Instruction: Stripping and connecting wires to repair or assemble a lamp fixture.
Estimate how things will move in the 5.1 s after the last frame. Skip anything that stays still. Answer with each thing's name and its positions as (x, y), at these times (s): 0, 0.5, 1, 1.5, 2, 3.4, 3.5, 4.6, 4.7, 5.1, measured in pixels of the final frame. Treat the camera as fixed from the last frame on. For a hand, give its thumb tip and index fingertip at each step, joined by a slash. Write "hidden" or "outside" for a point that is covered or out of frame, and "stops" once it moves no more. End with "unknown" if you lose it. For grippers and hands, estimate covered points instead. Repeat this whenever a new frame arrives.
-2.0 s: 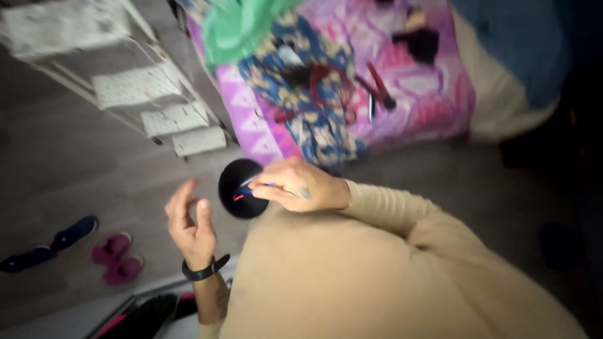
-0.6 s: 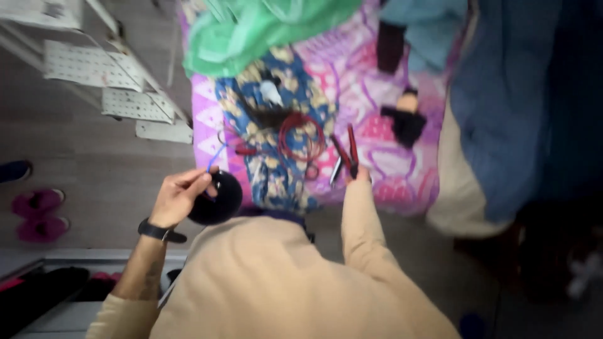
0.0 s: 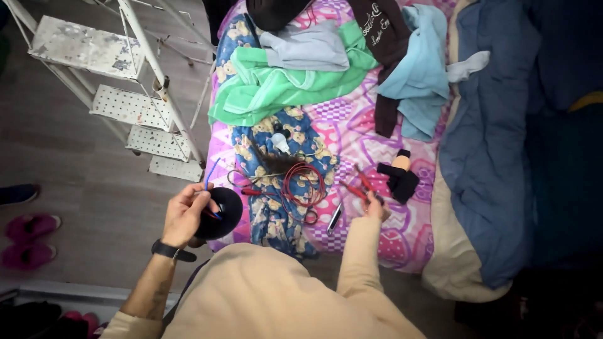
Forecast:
black conical lamp canopy with red and blue wires: (219, 213) (226, 225) (233, 232) (229, 247) (231, 255) (227, 252) (227, 252) (270, 207) (272, 198) (268, 186)
red and black wire stripper: (366, 189) (455, 159) (477, 143) (249, 214) (241, 209) (250, 199) (251, 198) (276, 183) (277, 175) (273, 173)
left hand: (207, 195)/(213, 189) (219, 199)/(225, 194) (227, 204)/(235, 200) (236, 199)/(247, 193) (236, 215)/(249, 206) (240, 216)/(250, 210) (241, 215)/(252, 210) (247, 157)/(252, 129) (276, 175)/(285, 152) (283, 161)/(282, 161)
right hand: (370, 191)/(374, 192) (490, 166)/(489, 143) (465, 163)/(440, 146) (279, 206)/(268, 200) (271, 194)/(264, 196) (250, 205)/(258, 180) (252, 202)/(259, 179) (289, 184)/(296, 169) (289, 176)/(297, 163) (291, 169)/(290, 162)

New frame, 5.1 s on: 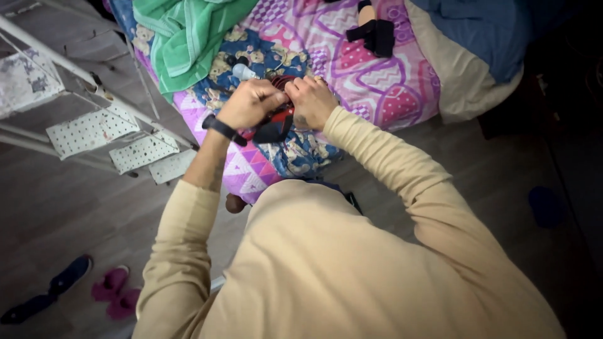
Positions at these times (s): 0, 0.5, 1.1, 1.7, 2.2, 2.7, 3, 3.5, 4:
black conical lamp canopy with red and blue wires: (271, 129) (284, 114) (319, 102) stops
red and black wire stripper: (278, 114) (289, 97) (377, 117) (406, 118) stops
teal pillow: hidden (602, 25) (602, 25) (602, 25) (602, 25) (602, 25) outside outside outside
left hand: (282, 96)/(282, 97) (281, 66)/(282, 75) (280, 164)/(281, 158) (387, 192)/(379, 191) (491, 82)/(483, 73) outside outside outside outside
right hand: (297, 102)/(293, 95) (303, 107)/(303, 89) (366, 120)/(384, 114) (398, 200)/(395, 194) (585, 162)/(576, 163) outside outside outside outside

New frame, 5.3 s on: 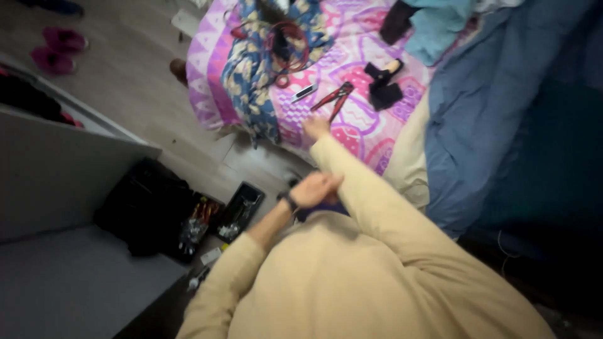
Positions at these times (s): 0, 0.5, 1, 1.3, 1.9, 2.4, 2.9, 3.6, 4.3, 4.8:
black conical lamp canopy with red and blue wires: (284, 44) (284, 44) (293, 52) (272, 44) outside outside (172, 1) outside outside outside
left hand: (339, 170)/(334, 184) (266, 162)/(250, 162) (168, 86)/(176, 92) (170, 43)/(182, 47) (151, 8)/(161, 12) (142, 0)/outside (183, 45)/(175, 42) (216, 35)/(217, 33) outside outside
right hand: (304, 109)/(308, 113) (323, 57)/(322, 63) (288, 69)/(297, 74) (256, 64)/(262, 59) (139, 12)/outside outside outside outside/(176, 3) outside outside

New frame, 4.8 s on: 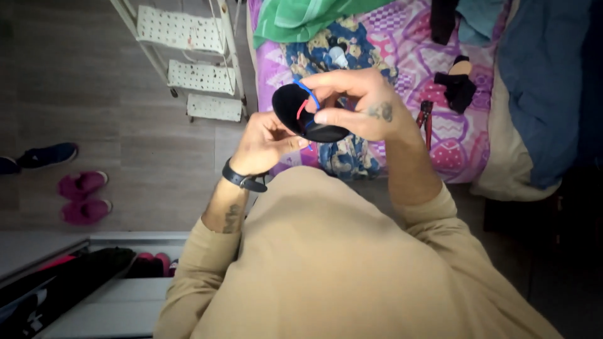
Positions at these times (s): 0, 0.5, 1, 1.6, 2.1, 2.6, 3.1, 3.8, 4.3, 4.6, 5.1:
black conical lamp canopy with red and blue wires: (307, 113) (298, 126) (310, 127) (299, 118) (337, 113) (368, 117) (363, 116) (334, 101) (320, 83) (319, 122) (306, 120)
red and black wire stripper: (425, 121) (425, 121) (425, 121) (425, 121) (425, 121) (425, 121) (419, 89) (444, 79) (494, 45) (468, 55) (389, 89)
left hand: (307, 142)/(310, 129) (299, 156)/(304, 119) (305, 146)/(310, 124) (283, 134)/(294, 130) (300, 122)/(293, 91) (366, 121)/(368, 121) (364, 119)/(365, 115) (339, 107)/(345, 100) (321, 92)/(321, 90) (323, 125)/(320, 111) (314, 119)/(306, 103)
right hand: (319, 119)/(307, 84) (308, 106)/(323, 103) (324, 96)/(318, 90) (314, 110)/(318, 110) (335, 131)/(337, 126) (390, 111)/(385, 110) (382, 123)/(391, 121) (379, 127)/(370, 126) (388, 106)/(359, 97) (373, 135)/(365, 85) (346, 148)/(335, 104)

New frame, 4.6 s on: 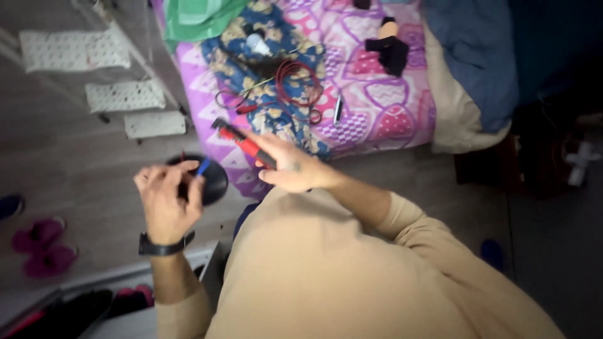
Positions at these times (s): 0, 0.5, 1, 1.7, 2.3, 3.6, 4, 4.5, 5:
black conical lamp canopy with red and blue wires: (198, 179) (192, 173) (193, 155) (193, 151) (196, 158) (201, 177) (226, 183) (228, 180) (221, 179)
red and black wire stripper: (247, 145) (218, 163) (217, 154) (227, 166) (225, 174) (243, 158) (225, 178) (231, 178) (233, 171)
left hand: (205, 180)/(196, 167) (203, 168)/(186, 155) (219, 147)/(201, 134) (221, 158)/(211, 152) (226, 164)/(212, 166) (213, 179)/(217, 172) (237, 185)/(242, 179) (244, 193)/(242, 183) (227, 182)/(230, 178)
right hand: (266, 179)/(240, 130) (242, 195)/(219, 151) (244, 182)/(232, 141) (254, 186)/(245, 144) (254, 189)/(242, 146) (275, 172)/(244, 144) (268, 186)/(232, 171) (271, 186)/(236, 169) (272, 159)/(232, 145)

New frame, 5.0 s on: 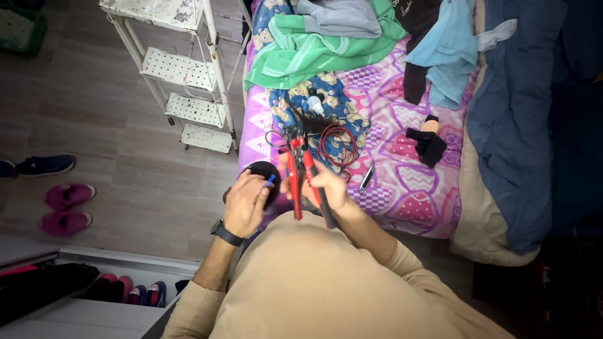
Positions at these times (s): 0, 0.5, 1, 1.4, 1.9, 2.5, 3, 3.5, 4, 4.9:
black conical lamp canopy with red and blue wires: (259, 183) (234, 142) (229, 135) (234, 131) (238, 129) (243, 128) (248, 132) (248, 128) (241, 134) (271, 160)
red and black wire stripper: (303, 171) (289, 171) (292, 166) (294, 169) (292, 170) (295, 168) (294, 171) (309, 165) (345, 154) (312, 170)
left hand: (264, 187)/(267, 184) (247, 154)/(255, 141) (253, 146)/(256, 137) (260, 146)/(262, 136) (266, 149)/(267, 132) (268, 147)/(269, 132) (271, 145)/(275, 131) (259, 136)/(265, 129) (253, 132)/(257, 127) (274, 184)/(273, 178)
right hand: (319, 176)/(285, 155) (309, 174)/(280, 165) (311, 179)/(286, 161) (301, 200)/(280, 167) (297, 204)/(279, 171) (300, 209)/(282, 181) (296, 209)/(276, 172) (311, 203)/(294, 163) (334, 175)/(331, 164) (315, 199)/(298, 167)

